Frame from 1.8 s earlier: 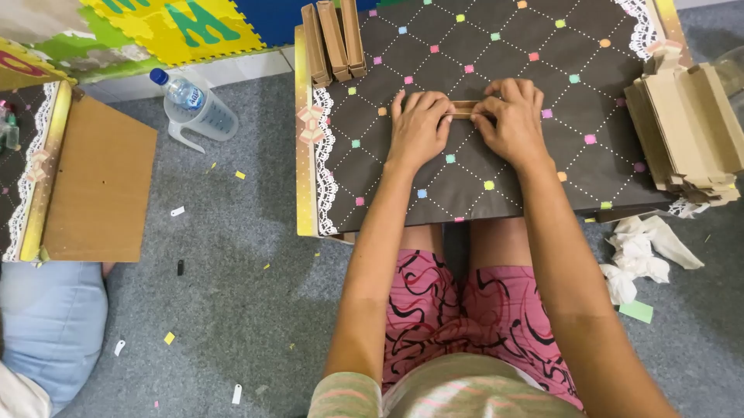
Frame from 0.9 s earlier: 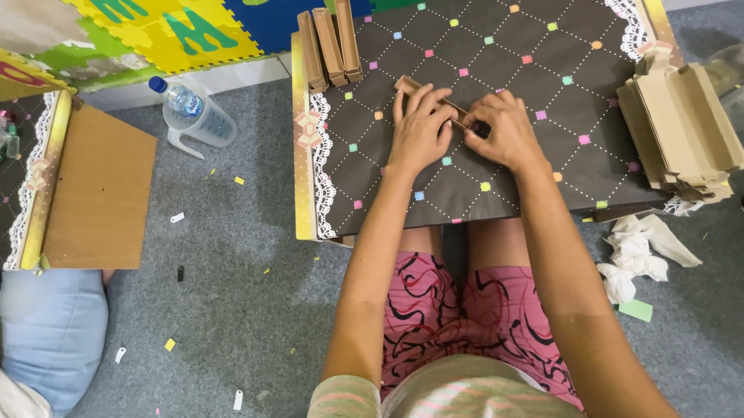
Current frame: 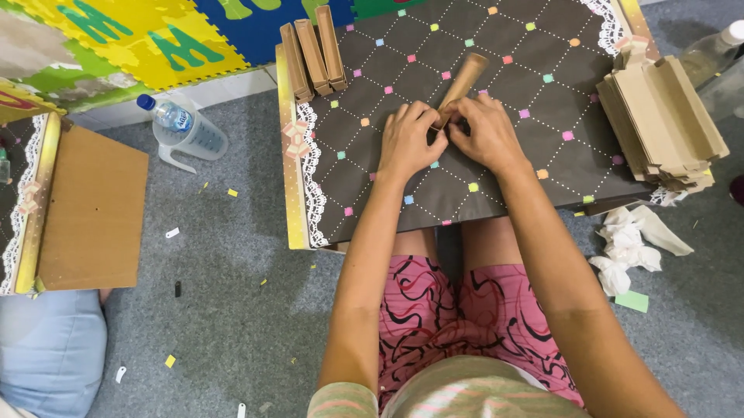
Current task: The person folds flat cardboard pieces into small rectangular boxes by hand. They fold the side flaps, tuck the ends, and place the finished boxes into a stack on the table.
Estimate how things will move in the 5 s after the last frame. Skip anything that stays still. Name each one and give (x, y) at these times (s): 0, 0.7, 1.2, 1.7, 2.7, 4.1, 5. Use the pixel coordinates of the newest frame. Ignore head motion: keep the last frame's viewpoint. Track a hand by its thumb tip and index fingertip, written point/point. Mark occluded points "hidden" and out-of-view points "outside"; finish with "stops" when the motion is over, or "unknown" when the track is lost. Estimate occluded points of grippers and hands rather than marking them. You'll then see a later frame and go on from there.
narrow brown cardboard box: (460, 89) (455, 113) (439, 117) (433, 117) (449, 88) (449, 115) (440, 116)

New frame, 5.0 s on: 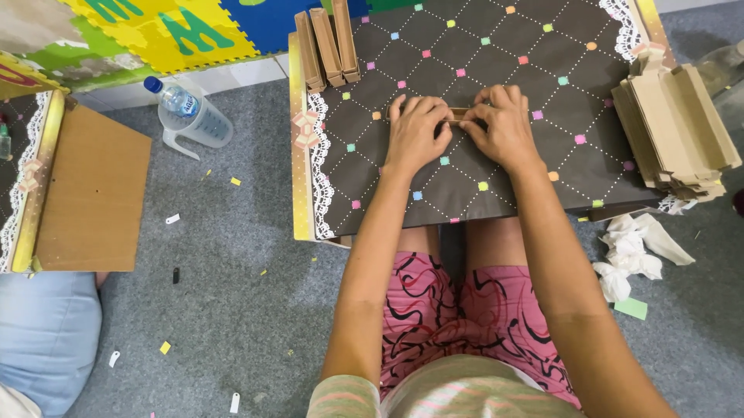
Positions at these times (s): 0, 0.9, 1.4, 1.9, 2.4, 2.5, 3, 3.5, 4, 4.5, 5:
narrow brown cardboard box: (453, 114) (464, 84) (486, 95) (475, 111) (460, 113) (459, 113) (455, 113) (441, 105) (461, 88) (472, 86) (490, 107)
left hand: (446, 128)/(447, 122) (448, 130)/(458, 118) (454, 129)/(450, 122) (450, 130)/(446, 124) (442, 128)/(441, 121) (451, 130)/(451, 124) (452, 126)/(453, 121) (449, 122)/(452, 122) (451, 131)/(466, 118) (460, 135)/(455, 125) (451, 130)/(449, 125)

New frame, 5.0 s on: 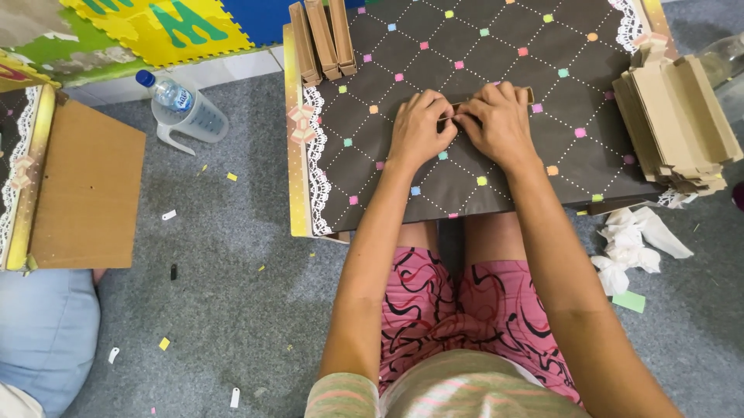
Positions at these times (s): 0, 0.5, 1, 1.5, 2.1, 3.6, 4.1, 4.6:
narrow brown cardboard box: (488, 101) (465, 108) (458, 107) (428, 106) (445, 82) (477, 103) (472, 105) (462, 107)

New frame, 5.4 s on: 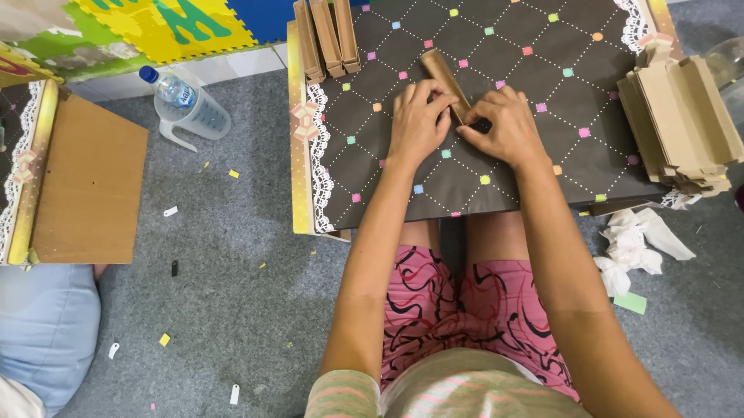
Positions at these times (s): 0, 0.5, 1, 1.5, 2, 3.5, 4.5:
narrow brown cardboard box: (448, 86) (477, 81) (491, 94) (468, 102) (460, 101) (366, 18) (373, 20)
left hand: (446, 113)/(451, 104) (463, 122)/(455, 115) (456, 122)/(451, 120) (427, 122)/(422, 122) (415, 129)/(429, 116) (372, 59)/(371, 52) (623, 143)/(664, 111)
right hand: (460, 130)/(471, 124) (462, 133)/(469, 110) (463, 118)/(465, 111) (491, 100)/(493, 94) (494, 97)/(491, 92) (481, 104)/(483, 98) (657, 123)/(659, 123)

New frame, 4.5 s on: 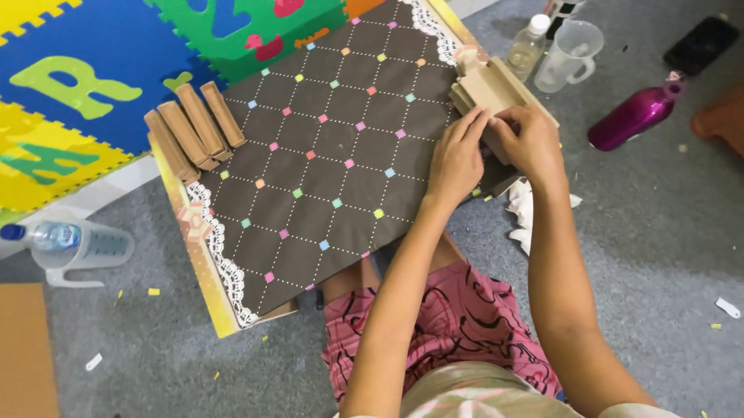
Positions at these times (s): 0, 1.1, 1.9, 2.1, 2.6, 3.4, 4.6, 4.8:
flat cardboard box blank: (502, 99) (502, 99) (495, 94) (497, 94) (497, 90) (515, 54) (331, 142) (336, 140)
left hand: (475, 144)/(489, 112) (472, 153)/(490, 111) (470, 153)/(487, 112) (468, 152)/(485, 112) (474, 153)/(494, 110) (463, 140)/(468, 103) (331, 171)/(333, 171) (329, 166)/(332, 167)
right hand: (490, 121)/(493, 119) (502, 113)/(496, 116) (496, 121)/(494, 117) (502, 115)/(496, 115) (496, 124)/(497, 113) (534, 91)/(534, 92) (351, 164)/(348, 160) (350, 161)/(351, 158)

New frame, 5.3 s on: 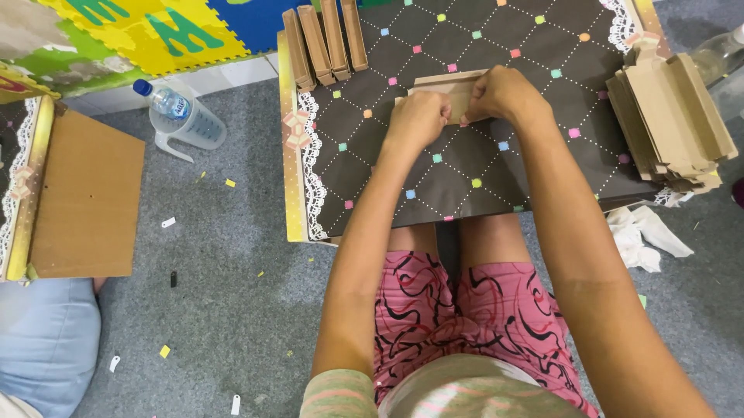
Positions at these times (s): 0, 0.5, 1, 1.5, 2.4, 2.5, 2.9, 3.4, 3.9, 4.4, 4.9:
flat cardboard box blank: (458, 95) (458, 96) (459, 95) (462, 95) (462, 96) (462, 97) (462, 97) (461, 100) (460, 95) (453, 93) (451, 112)
left hand: (434, 117)/(444, 124) (466, 155)/(454, 122) (465, 152)/(456, 121) (464, 151)/(458, 124) (462, 149)/(463, 120) (462, 148)/(464, 120) (464, 146)/(461, 120) (466, 144)/(459, 118) (457, 144)/(445, 122) (468, 180)/(477, 164) (427, 124)/(436, 124)
right hand: (466, 126)/(480, 112) (463, 125)/(476, 115) (464, 123)/(479, 117) (481, 141)/(471, 122) (469, 143)/(470, 118) (470, 142)/(471, 116) (472, 139)/(472, 118) (467, 140)/(471, 120) (463, 132)/(469, 115) (452, 105)/(463, 87) (467, 112)/(446, 117)

